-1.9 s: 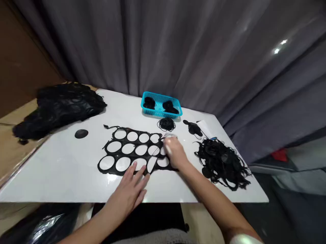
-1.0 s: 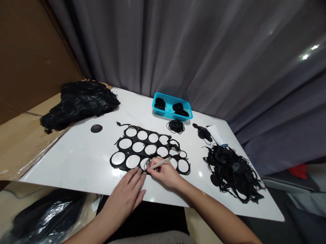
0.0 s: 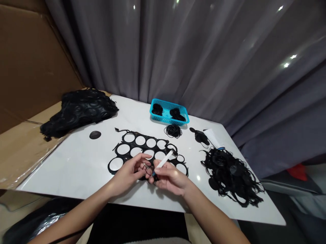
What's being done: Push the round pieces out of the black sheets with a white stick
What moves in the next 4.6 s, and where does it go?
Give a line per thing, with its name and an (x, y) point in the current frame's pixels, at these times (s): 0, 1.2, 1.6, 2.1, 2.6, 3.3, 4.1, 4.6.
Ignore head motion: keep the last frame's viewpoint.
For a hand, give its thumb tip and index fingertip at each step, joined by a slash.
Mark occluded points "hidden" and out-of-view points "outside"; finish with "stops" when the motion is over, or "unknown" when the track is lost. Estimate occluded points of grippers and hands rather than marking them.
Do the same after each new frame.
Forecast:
white stick: (164, 161) (158, 169) (163, 151) (159, 152) (157, 158) (166, 131) (158, 150) (169, 117)
bunch of thin black rings: (149, 169) (151, 166) (150, 160) (150, 153) (150, 153) (157, 134) (153, 142) (165, 120)
left hand: (149, 168)/(153, 158) (139, 192)/(146, 179) (139, 191)/(145, 180) (145, 174)/(147, 161) (144, 174)/(147, 162) (147, 160)/(148, 150) stops
right hand: (155, 171)/(158, 172) (147, 174)/(148, 178) (160, 148)/(158, 152) (149, 158)/(152, 160) (149, 160)/(151, 164) (157, 136)/(161, 138) (151, 150)/(151, 152) (166, 117)/(165, 119)

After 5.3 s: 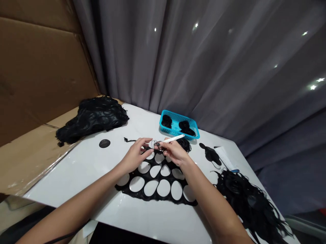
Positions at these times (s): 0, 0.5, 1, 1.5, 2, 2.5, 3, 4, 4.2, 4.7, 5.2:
white stick: (173, 139) (167, 149) (159, 153) (154, 166) (156, 133) (148, 148) (145, 161) (175, 152) (158, 161) (156, 169) (156, 170)
bunch of thin black rings: (156, 145) (154, 154) (153, 152) (151, 150) (149, 137) (139, 148) (140, 150) (160, 154) (147, 166) (145, 166) (144, 167)
left hand: (153, 149)/(154, 141) (150, 144)/(149, 146) (143, 173)/(147, 162) (142, 173)/(146, 162) (141, 173)/(142, 160) (140, 172)/(141, 162) (139, 173)/(141, 162) (138, 176)/(142, 172) (142, 190)/(144, 177) stops
right hand: (159, 142)/(164, 144) (161, 151)/(164, 152) (149, 159)/(150, 160) (148, 160)/(148, 164) (149, 138)/(152, 141) (139, 154)/(142, 156) (138, 158)/(138, 161) (161, 152)/(166, 154) (146, 166)/(153, 167) (143, 174)/(148, 176) (144, 174)/(148, 177)

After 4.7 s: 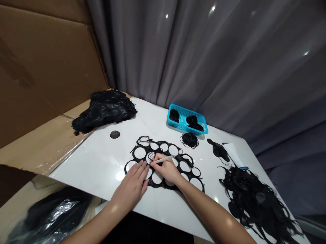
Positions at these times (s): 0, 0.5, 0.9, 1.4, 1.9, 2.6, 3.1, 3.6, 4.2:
white stick: (164, 159) (163, 160) (172, 137) (154, 143) (156, 139) (155, 145) (151, 154) (149, 156) (183, 135)
bunch of thin black rings: (152, 157) (152, 157) (166, 134) (144, 148) (141, 151) (144, 150) (141, 152) (141, 153) (166, 140)
left hand: (148, 179)/(151, 166) (148, 178)/(150, 166) (147, 178)/(151, 167) (142, 175)/(141, 162) (136, 156)/(135, 144) (135, 167)/(140, 162) (138, 175)/(143, 165) (137, 175)/(143, 165) (141, 152)/(143, 150)
right hand: (151, 163)/(156, 166) (151, 163)/(155, 166) (169, 137)/(168, 141) (144, 150)/(148, 151) (141, 147)/(148, 147) (143, 150)/(148, 152) (140, 158)/(143, 161) (140, 160)/(142, 164) (168, 137)/(173, 140)

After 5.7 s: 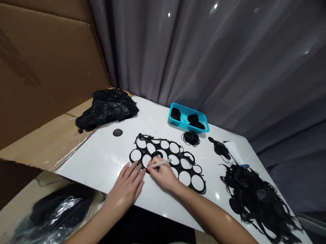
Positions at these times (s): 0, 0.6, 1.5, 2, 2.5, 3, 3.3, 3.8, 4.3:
white stick: (160, 163) (176, 131) (146, 156) (147, 157) (143, 168) (160, 151) (192, 147) (233, 152) (245, 154)
black sheet with empty round holes: (168, 161) (160, 161) (166, 159) stops
bunch of thin black rings: (156, 156) (171, 131) (141, 152) (141, 152) (136, 155) (145, 162) (174, 153) (203, 150) (215, 150)
left hand: (143, 179)/(148, 170) (141, 179)/(146, 171) (135, 178)/(138, 164) (136, 178)/(138, 165) (135, 178)/(137, 165) (143, 172)/(145, 148) (177, 158)/(179, 146) (202, 145)/(198, 138) (207, 146)/(207, 136)
right hand: (149, 167)/(152, 170) (168, 131)/(168, 134) (136, 162)/(139, 165) (137, 162)/(139, 164) (135, 166)/(137, 171) (148, 166)/(154, 163) (185, 155)/(183, 154) (228, 156)/(222, 156) (242, 160)/(231, 161)

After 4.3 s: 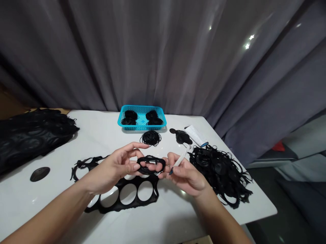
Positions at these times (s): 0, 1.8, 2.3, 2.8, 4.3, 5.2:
white stick: (180, 158) (187, 148) hidden hidden (227, 176) (131, 188)
left hand: (142, 164)/(147, 147) (166, 114)/(165, 115) (148, 133)/(147, 127) (114, 187)/(111, 191) (32, 132)/(33, 133) (73, 222)/(84, 208)
right hand: (174, 170)/(172, 169) (156, 134)/(155, 138) unknown

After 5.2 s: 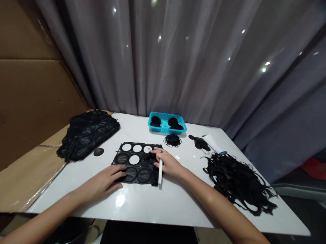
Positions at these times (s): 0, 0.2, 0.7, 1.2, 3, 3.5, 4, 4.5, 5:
white stick: (160, 169) (160, 167) (205, 164) (216, 175) (215, 174) (196, 153) (197, 154) (190, 164) (204, 170)
black sheet with round mesh pieces: (138, 163) (137, 163) (148, 165) (154, 169) (155, 175) (149, 175) (150, 171) stops
left hand: (122, 182)/(127, 176) (116, 181)/(123, 178) (110, 170)/(114, 167) (126, 148)/(126, 147) (137, 182)/(135, 185) (181, 180)/(184, 165) (180, 180)/(185, 168) (182, 181)/(184, 171) (180, 187)/(190, 179)
right hand: (155, 164)/(157, 165) (155, 161)/(158, 161) (192, 156)/(200, 159) (208, 167)/(217, 173) (204, 164)/(204, 170) (186, 156)/(188, 157) (187, 158)/(189, 158) (191, 156)/(190, 157) (192, 172)/(194, 175)

